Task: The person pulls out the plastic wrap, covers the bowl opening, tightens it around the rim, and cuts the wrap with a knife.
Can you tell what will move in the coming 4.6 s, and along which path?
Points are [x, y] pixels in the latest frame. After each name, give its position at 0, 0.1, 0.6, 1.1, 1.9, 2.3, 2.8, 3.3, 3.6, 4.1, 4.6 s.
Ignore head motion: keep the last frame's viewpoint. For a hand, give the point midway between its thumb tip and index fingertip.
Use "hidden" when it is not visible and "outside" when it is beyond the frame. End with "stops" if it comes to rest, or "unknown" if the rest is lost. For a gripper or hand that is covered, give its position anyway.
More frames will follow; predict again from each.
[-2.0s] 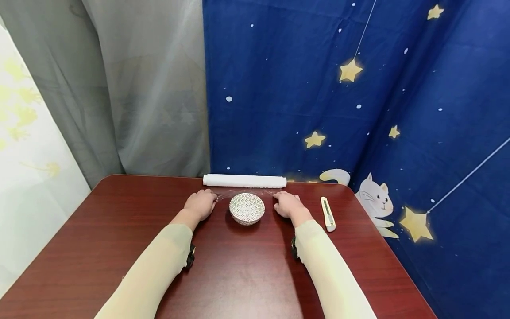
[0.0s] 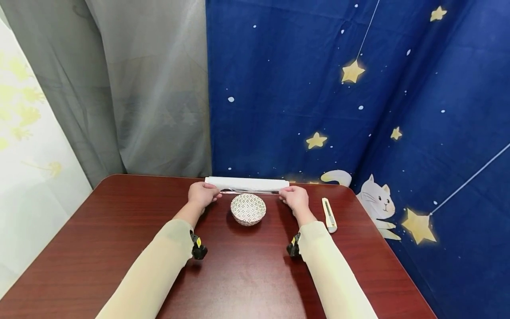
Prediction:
left hand: [214, 191] [214, 192] [214, 191] [213, 187] [215, 191] [214, 184] [212, 178] [212, 172] [212, 169] [212, 164] [212, 161]
right hand: [275, 193] [275, 193] [277, 193] [276, 193] [274, 197] [274, 188] [279, 183] [279, 178] [281, 174] [283, 170] [285, 168]

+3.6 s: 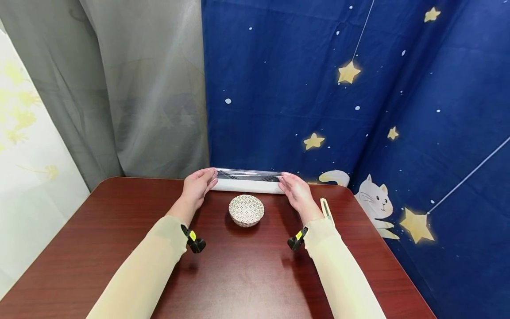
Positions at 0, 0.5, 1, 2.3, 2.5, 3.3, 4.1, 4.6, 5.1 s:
left hand: [210, 170] [210, 165] [209, 162] [206, 169] [204, 170] [201, 185] [199, 212] [198, 225] [197, 232]
right hand: [278, 175] [281, 170] [283, 168] [289, 176] [288, 178] [290, 195] [292, 218] [287, 234] [281, 243]

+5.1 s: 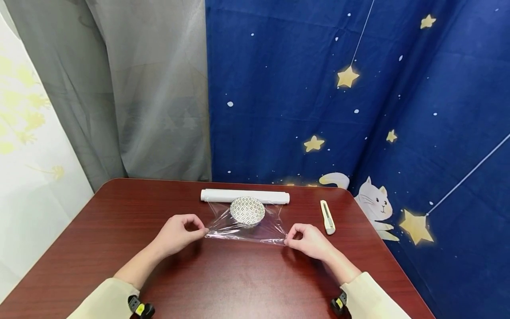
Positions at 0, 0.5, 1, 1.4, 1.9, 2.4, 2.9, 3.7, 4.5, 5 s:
left hand: [200, 233] [202, 234] [210, 228] [213, 233] [213, 230] [219, 213] [223, 207] [225, 208] [235, 218] [229, 216]
right hand: [283, 244] [280, 243] [278, 234] [274, 230] [270, 225] [264, 213] [263, 207] [258, 208] [250, 220] [252, 220]

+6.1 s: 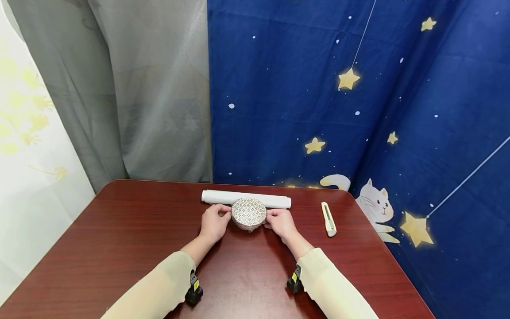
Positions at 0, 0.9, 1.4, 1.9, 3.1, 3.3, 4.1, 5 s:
roll of plastic wrap: [246, 197] [246, 197] [246, 197] [246, 197] [252, 195] [253, 196] [265, 203] [273, 213]
left hand: [226, 212] [238, 219] [241, 217] [241, 217] [241, 221] [240, 221] [235, 217] [230, 214]
right hand: [258, 217] [257, 218] [257, 218] [263, 217] [274, 199] [276, 200] [284, 215] [278, 234]

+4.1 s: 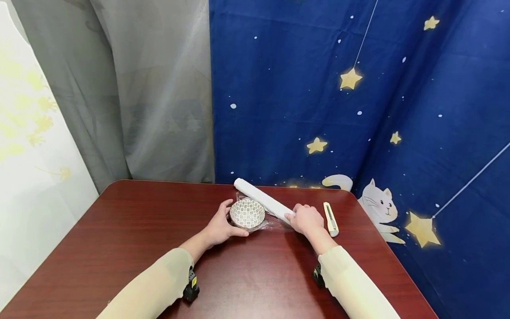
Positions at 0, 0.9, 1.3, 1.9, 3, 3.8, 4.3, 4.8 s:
roll of plastic wrap: [267, 203] [275, 213] [276, 218] [279, 220] [280, 221] [285, 221] [290, 221] [296, 221]
right hand: [286, 215] [281, 234] [279, 237] [280, 242] [277, 225] [276, 219] [286, 218] [288, 218]

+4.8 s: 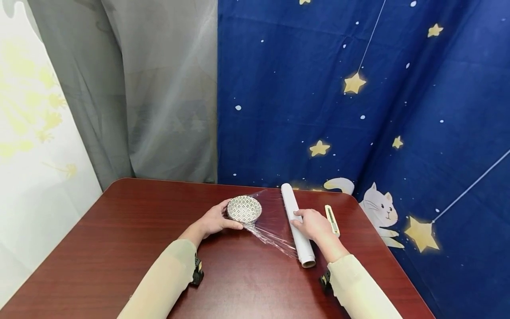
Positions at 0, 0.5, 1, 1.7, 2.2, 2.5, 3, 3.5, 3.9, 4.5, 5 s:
roll of plastic wrap: [296, 222] [304, 222] [309, 222] [316, 224] stops
cream utility knife: [332, 221] [332, 221] [332, 221] [332, 221] [332, 221] [332, 221] [332, 221] [332, 221] [332, 221] [333, 217] [336, 206]
right hand: [289, 219] [299, 218] [304, 218] [315, 225] [319, 225] [319, 223] [318, 225] [317, 226] [322, 221] [331, 229] [335, 216]

